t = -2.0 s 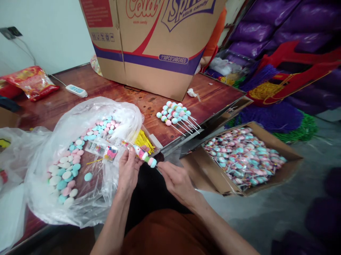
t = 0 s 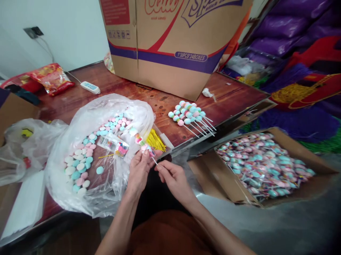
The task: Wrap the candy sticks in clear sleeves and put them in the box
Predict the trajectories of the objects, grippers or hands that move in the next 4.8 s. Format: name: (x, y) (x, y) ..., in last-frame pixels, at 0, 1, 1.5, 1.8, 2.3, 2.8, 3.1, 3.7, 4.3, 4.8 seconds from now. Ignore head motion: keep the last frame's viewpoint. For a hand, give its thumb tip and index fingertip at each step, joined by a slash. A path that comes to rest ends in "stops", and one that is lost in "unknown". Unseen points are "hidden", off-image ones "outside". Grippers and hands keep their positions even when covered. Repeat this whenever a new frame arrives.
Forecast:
pastel candy stick with blue end: (145, 147) (124, 146) (129, 142) (132, 142) (133, 139) (139, 138) (149, 139) (153, 143) (153, 140) (157, 138)
clear printed sleeve: (143, 145) (124, 146) (129, 142) (132, 141) (133, 139) (139, 137) (149, 139) (153, 142) (153, 139) (157, 137)
gold twist tie: hidden hidden hidden hidden (152, 143) (154, 147) (140, 153) (147, 162) (151, 157) (157, 155)
left hand: (149, 149)/(154, 151) (126, 161)/(129, 166) (128, 157)/(128, 163) (130, 157)/(128, 162) (132, 154)/(127, 154) (138, 151)/(133, 151) (146, 154)/(143, 154) (147, 158)/(147, 161) (151, 156)/(150, 156) (154, 153)/(159, 154)
right hand: (157, 165)/(156, 175) (151, 151)/(150, 154) (151, 150)/(150, 149) (152, 149)/(149, 149) (159, 142)/(156, 143) (159, 147)/(158, 149) (150, 153)/(148, 155) (151, 158)/(153, 164) (156, 156)/(152, 161) (163, 158)/(157, 161)

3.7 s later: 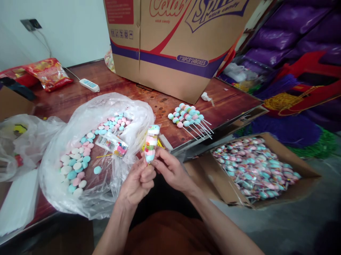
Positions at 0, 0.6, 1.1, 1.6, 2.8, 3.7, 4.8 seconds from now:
pastel candy stick with blue end: (152, 144) (152, 140) (157, 139) (153, 146) (234, 148) stops
clear printed sleeve: (152, 143) (152, 140) (157, 138) (153, 145) (234, 148) stops
gold twist tie: (149, 163) (153, 158) (160, 155) (173, 164) hidden hidden hidden
left hand: (150, 159)/(149, 162) (153, 157)/(151, 157) (157, 154)/(161, 155) (176, 168)/(177, 167) (163, 156)/(163, 155) (167, 155)/(167, 155) (120, 149)/(118, 148)
right hand: (153, 159)/(155, 165) (158, 156)/(154, 161) (165, 159)/(159, 162) (182, 168)/(175, 171) (167, 152)/(166, 151) (167, 158)/(166, 153) (164, 159)/(163, 159)

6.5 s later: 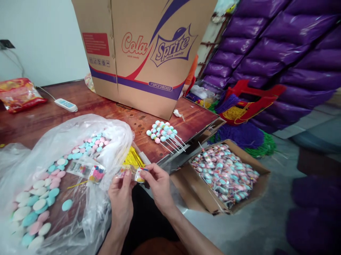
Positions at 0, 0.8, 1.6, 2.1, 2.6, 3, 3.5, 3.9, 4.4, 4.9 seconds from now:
pastel candy stick with pink end: (153, 137) (153, 137) (144, 151) (131, 172) (129, 174) (124, 175) (119, 175) (118, 174) (112, 166) (98, 172)
clear printed sleeve: (131, 173) (129, 168) (101, 165) (102, 167) (105, 168) (111, 170) (109, 170) (111, 169) (112, 167) (97, 173)
left hand: (131, 171)/(130, 173) (127, 166)/(125, 166) (91, 162)/(97, 164) (93, 164)/(98, 168) (102, 166)/(106, 170) (109, 167)/(108, 168) (113, 166)/(115, 167) (117, 167)/(117, 168) (118, 171)/(120, 170) (107, 185)/(112, 178)
right hand: (141, 171)/(143, 175) (146, 162)/(146, 170) (158, 162)/(156, 163) (152, 180)/(146, 181) (148, 182)/(144, 186) (142, 186)/(137, 190) (134, 190)/(132, 198) (134, 188)/(129, 193) (130, 192)/(134, 207) (115, 190)/(116, 208)

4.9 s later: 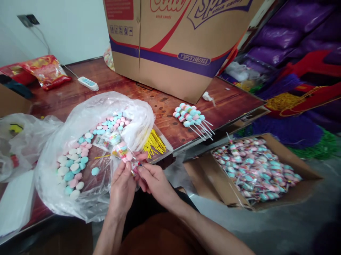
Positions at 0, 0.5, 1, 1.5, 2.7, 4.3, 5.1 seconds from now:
pastel candy stick with pink end: (122, 148) (125, 145) (136, 142) (147, 141) (145, 142) hidden hidden
clear printed sleeve: (122, 148) (125, 145) (136, 141) (147, 140) (145, 141) hidden hidden
gold twist tie: hidden hidden (137, 163) (143, 157) (147, 160) hidden hidden
clear printed sleeve: hidden hidden hidden hidden hidden (112, 144) (142, 150)
left hand: (133, 160)/(136, 155) (127, 158)/(130, 162) (140, 155)/(136, 158) (143, 158)/(144, 159) (147, 158)/(145, 160) (116, 146)/(112, 145) (143, 157)/(146, 162)
right hand: (138, 166)/(140, 182) (154, 147)/(151, 147) (148, 159)/(148, 165) (147, 158)/(144, 162) (151, 157)/(148, 163) (226, 164)/(231, 172) (148, 151)/(150, 154)

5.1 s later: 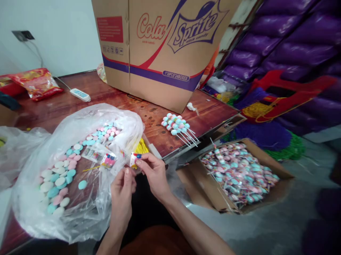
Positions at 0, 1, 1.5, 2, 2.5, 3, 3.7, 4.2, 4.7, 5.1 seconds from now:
clear printed sleeve: (130, 159) (140, 155) (130, 152) (127, 152) (126, 156) (130, 158) (128, 159) (127, 154) (125, 154) (124, 150)
pastel candy stick with blue end: hidden hidden (179, 127) (160, 156) (153, 164) (152, 165) (142, 166) stops
left hand: (130, 166)/(134, 171) (134, 153)/(133, 157) (123, 149)/(124, 152) (118, 150)/(120, 151) (118, 153)/(120, 156) (121, 153)/(124, 158) (126, 156)/(128, 157) (132, 157)/(136, 158) (131, 157)/(136, 159) (133, 158)/(139, 159)
right hand: (135, 160)/(138, 163) (160, 146)/(159, 156) (186, 130)/(183, 132) (181, 168)/(176, 169) (179, 175)/(174, 174) (174, 175)/(170, 176) (163, 177)/(158, 180) (156, 182)/(155, 192) (156, 185)/(150, 189) (152, 183)/(149, 191)

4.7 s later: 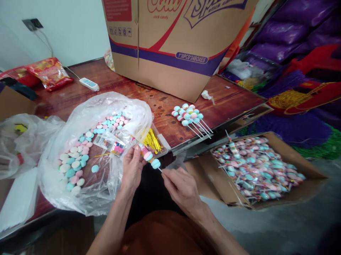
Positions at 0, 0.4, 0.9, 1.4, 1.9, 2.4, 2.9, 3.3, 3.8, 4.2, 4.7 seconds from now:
clear printed sleeve: (134, 142) (133, 138) (131, 140) (135, 146) (136, 146) (139, 148) (135, 150) (140, 149) (133, 149) (138, 151) (139, 152)
pastel candy stick with blue end: (149, 157) (147, 156) (148, 155) (147, 154) (146, 155) (147, 157) (142, 156) (143, 153) (142, 155) (140, 153) (140, 152)
left hand: (140, 145)/(144, 148) (141, 147)/(147, 148) (146, 148)/(154, 151) (134, 140)/(138, 140) (135, 142)/(142, 144) (135, 143)/(146, 147) (136, 146)/(147, 150) (139, 146)/(151, 149) (131, 143)/(134, 146) (137, 146)/(140, 149) (139, 148)/(143, 148)
right hand: (164, 174)/(158, 177) (160, 172)/(157, 179) (161, 168)/(159, 175) (164, 169)/(160, 175) (161, 170)/(158, 177) (165, 170)/(161, 174) (158, 172)/(152, 175) (155, 167)/(151, 169) (159, 169)/(155, 173) (154, 166)/(148, 167) (152, 165)/(150, 173)

